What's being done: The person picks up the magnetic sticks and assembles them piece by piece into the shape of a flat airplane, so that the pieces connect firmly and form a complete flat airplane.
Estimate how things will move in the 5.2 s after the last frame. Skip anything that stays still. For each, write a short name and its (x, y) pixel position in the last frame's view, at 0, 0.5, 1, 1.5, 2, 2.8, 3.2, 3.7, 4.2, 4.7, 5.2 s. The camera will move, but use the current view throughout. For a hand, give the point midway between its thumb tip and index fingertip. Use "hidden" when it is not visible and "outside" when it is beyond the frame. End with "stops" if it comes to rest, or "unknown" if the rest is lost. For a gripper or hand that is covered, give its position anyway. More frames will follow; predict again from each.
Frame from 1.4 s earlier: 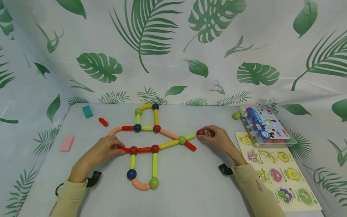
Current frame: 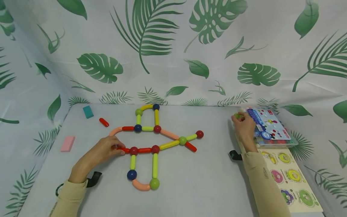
light green magnetic ball: (237, 116) (236, 116) (226, 126) (205, 151) (201, 150) stops
short red magnetic stick: (104, 122) (104, 122) (104, 122) (104, 122) (104, 122) (104, 122) (104, 122) (104, 122) (105, 121) (157, 139) (175, 163)
left hand: (131, 151) (131, 151) (131, 151) (131, 151) (131, 151) (131, 151) (130, 149) (108, 125) (111, 126) (160, 144) (179, 165)
right hand: (240, 114) (242, 116) (231, 126) (210, 151) (206, 150) (206, 151) (206, 150) (207, 150) stops

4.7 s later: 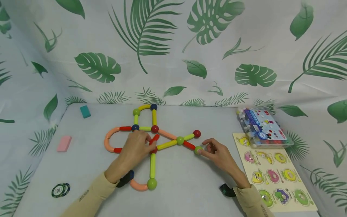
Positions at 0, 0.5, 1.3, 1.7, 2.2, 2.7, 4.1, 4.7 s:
short red magnetic stick: (155, 139) (173, 162) (171, 163) (173, 163) (202, 139) (199, 140) (197, 139) (196, 139)
left hand: (158, 144) (176, 165) (135, 141) (133, 141) (133, 142) (134, 144) stops
right hand: (206, 148) (206, 148) (178, 164) (181, 163) (209, 142) (207, 142) (205, 143) (203, 144)

